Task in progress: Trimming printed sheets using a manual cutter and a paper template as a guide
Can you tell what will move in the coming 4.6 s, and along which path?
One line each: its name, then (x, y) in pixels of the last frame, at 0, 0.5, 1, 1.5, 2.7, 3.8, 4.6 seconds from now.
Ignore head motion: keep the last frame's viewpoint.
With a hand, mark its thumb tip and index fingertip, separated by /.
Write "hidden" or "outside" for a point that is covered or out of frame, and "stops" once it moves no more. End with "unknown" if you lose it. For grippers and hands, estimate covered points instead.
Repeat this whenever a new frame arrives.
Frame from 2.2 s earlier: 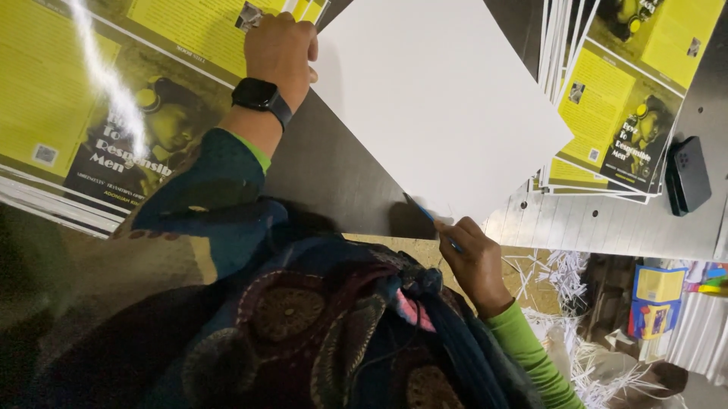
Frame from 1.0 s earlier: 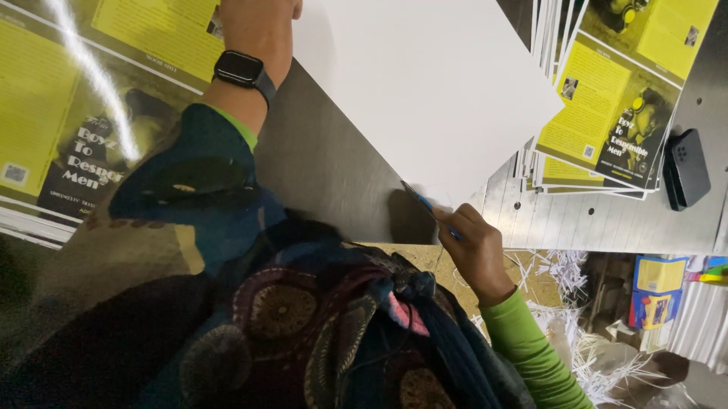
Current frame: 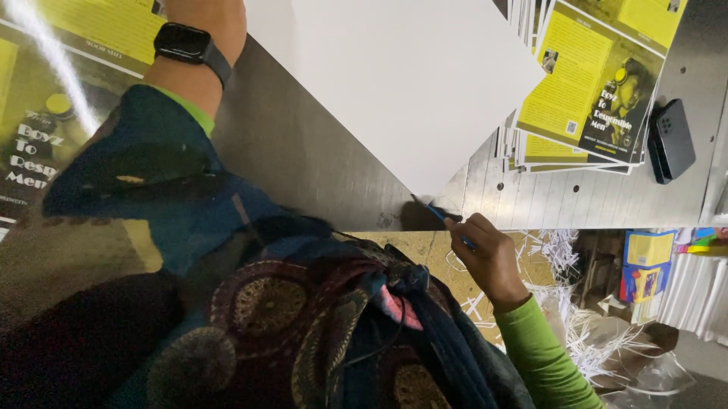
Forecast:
blue utility knife: (441, 219) (459, 231) (460, 189) (462, 193) (463, 190) (504, 277) (462, 288)
yellow printed sheet with white back: (389, 62) (389, 63) (408, 72) (417, 73) (424, 81) (411, 186) (404, 192)
left hand: (238, 31)/(234, 40) (233, 9)/(226, 24) (340, 98)/(322, 92) (415, 205)/(403, 192) (263, 75)/(254, 64) (338, 221)/(368, 208) (369, 232)/(396, 204)
right hand: (450, 230)/(449, 235) (472, 246)/(465, 243) (454, 207)/(456, 197) (461, 204)/(458, 196) (463, 202)/(462, 194) (477, 264)/(480, 269) (440, 269)/(443, 270)

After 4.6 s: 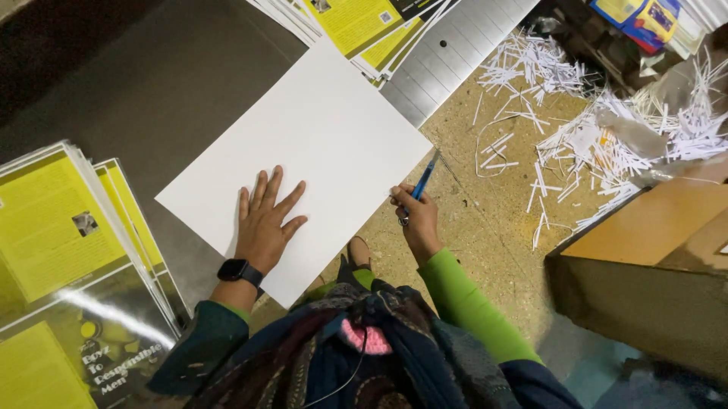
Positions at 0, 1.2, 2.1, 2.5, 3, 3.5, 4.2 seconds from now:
blue utility knife: (422, 184) (444, 295) (403, 244) (343, 252) (508, 160) (627, 149) (693, 136)
yellow printed sheet with white back: (298, 170) (295, 174) (301, 188) (285, 238) (246, 273) (198, 239) (179, 246)
left hand: (305, 216)/(304, 182) (299, 214)/(298, 187) (267, 296)/(276, 282) (236, 301)/(232, 295) (166, 280)/(160, 303) (99, 224)/(68, 234) (67, 192)/(53, 208)
right hand: (392, 189)/(399, 187) (422, 306)/(428, 301) (384, 249)/(392, 231) (318, 262)/(325, 261) (466, 163)/(451, 165) (589, 160)/(560, 165) (620, 150)/(618, 133)

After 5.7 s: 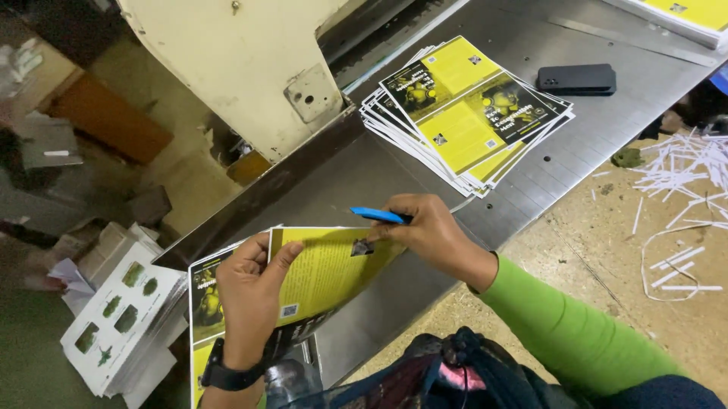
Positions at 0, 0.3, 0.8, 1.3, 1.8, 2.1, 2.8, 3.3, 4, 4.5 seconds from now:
blue utility knife: (377, 215) (382, 202) (491, 176) (510, 162) (508, 165) (485, 188) (456, 236) (427, 245) (404, 244) (409, 249)
yellow printed sheet with white back: (330, 278) (324, 276) (340, 270) (370, 265) (395, 283) (345, 275) (329, 260) (322, 256) (315, 252) (314, 253)
left hand: (301, 244)/(297, 243) (290, 265)/(290, 251) (227, 260)/(225, 243) (253, 252)/(251, 239) (304, 259)/(301, 234) (226, 240)/(222, 221) (403, 286)/(403, 266) (422, 283)/(406, 257) (407, 270)/(395, 251) (409, 271)/(395, 250)
right hand: (370, 235)/(372, 234) (377, 214)/(369, 218) (471, 197)/(472, 189) (486, 184)/(492, 181) (486, 191)/(486, 184) (465, 215)/(464, 204) (458, 243)/(454, 249) (435, 255)/(428, 239) (411, 250)/(400, 239) (416, 256)/(408, 249)

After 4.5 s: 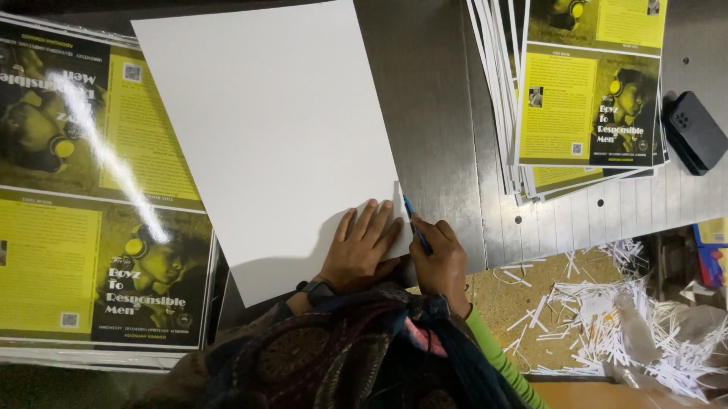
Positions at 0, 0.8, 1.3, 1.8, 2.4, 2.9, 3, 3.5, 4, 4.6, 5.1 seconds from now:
blue utility knife: (413, 219) (418, 245) (423, 264) (459, 261) (419, 280) (538, 321) (538, 322) (614, 274) (594, 270) (656, 305) (634, 276)
yellow printed sheet with white back: (281, 148) (280, 136) (279, 140) (278, 142) (272, 163) (395, 154) (363, 226) (492, 225) (405, 223) (599, 137) (620, 117)
left hand: (406, 258)/(402, 220) (404, 258)/(400, 224) (403, 259)/(399, 225) (400, 266)/(397, 230) (335, 270)/(332, 268) outside/(362, 365) outside unknown
right hand: (417, 235)/(412, 218) (424, 263)/(419, 249) (432, 287)/(424, 274) (459, 283)/(460, 271) (446, 274)/(417, 261) (530, 323)/(533, 315) (538, 329)/(534, 310) (587, 280)/(608, 240) (559, 281)/(558, 261) (617, 282)/(629, 287) (604, 254)/(618, 262)

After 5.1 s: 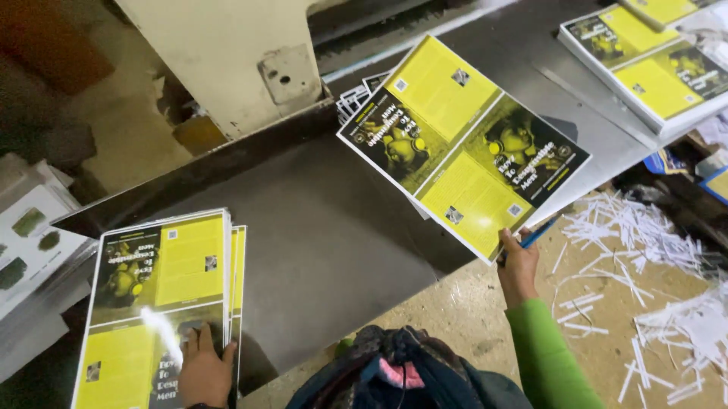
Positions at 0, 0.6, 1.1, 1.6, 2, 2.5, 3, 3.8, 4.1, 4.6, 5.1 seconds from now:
blue utility knife: (535, 236) (490, 186) (410, 232) (334, 287) (278, 295) (276, 286) (339, 226) (378, 248) (336, 219) (326, 216) (325, 216)
yellow printed sheet with white back: (461, 148) (441, 129) (428, 123) stops
yellow printed sheet with white back: (157, 312) (160, 331) (176, 341) (181, 340) (165, 338) (150, 340) (208, 298) (249, 290) (241, 285) stops
left hand: (233, 343)/(203, 323) (241, 354)/(219, 340) (238, 393)/(236, 361) (230, 390)/(230, 368) (199, 376)/(208, 372) (162, 382)/(161, 357) outside/(85, 356) (322, 281)/(315, 231) (313, 267)/(310, 223) (316, 278)/(313, 224) (319, 279)/(314, 226)
right hand: (504, 231)/(518, 232) (463, 184)/(463, 191) (403, 226)/(390, 241) (324, 302)/(315, 302) (265, 301)/(271, 304) (261, 294)/(255, 294) (314, 254)/(322, 207) (378, 262)/(375, 246) (341, 232)/(341, 218) (328, 222)/(320, 210) (327, 219)/(318, 208)

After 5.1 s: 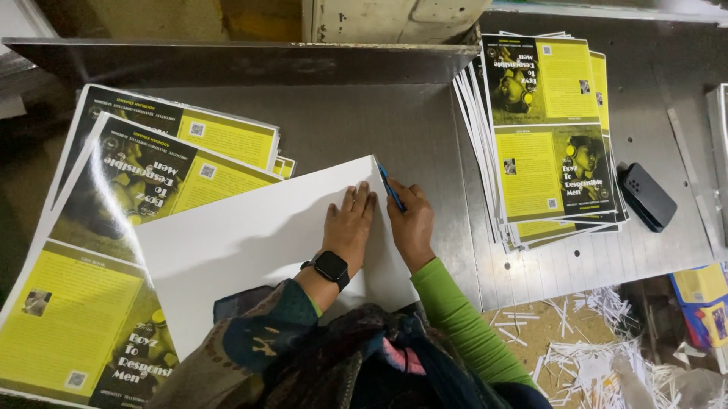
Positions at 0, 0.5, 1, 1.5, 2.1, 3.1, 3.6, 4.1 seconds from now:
blue utility knife: (392, 193) (391, 192) (397, 210) (412, 252) (427, 290) (438, 333) (445, 329) (435, 318)
yellow printed sheet with white back: (275, 248) (276, 248) (275, 248) (274, 248) (271, 252) (274, 255) (276, 285) (276, 294)
left hand: (353, 259)/(371, 196) (352, 242)/(373, 195) (351, 241)/(373, 198) (351, 252)/(372, 197) (357, 253)/(373, 197) (355, 262)/(370, 199) (377, 316)/(379, 246) (374, 346)/(387, 325)
right hand: (393, 198)/(389, 181) (392, 202)/(388, 186) (400, 225)/(395, 211) (416, 263)/(409, 246) (428, 301)/(422, 284) (448, 355)/(441, 338) (422, 344)/(426, 335) (419, 334)/(418, 327)

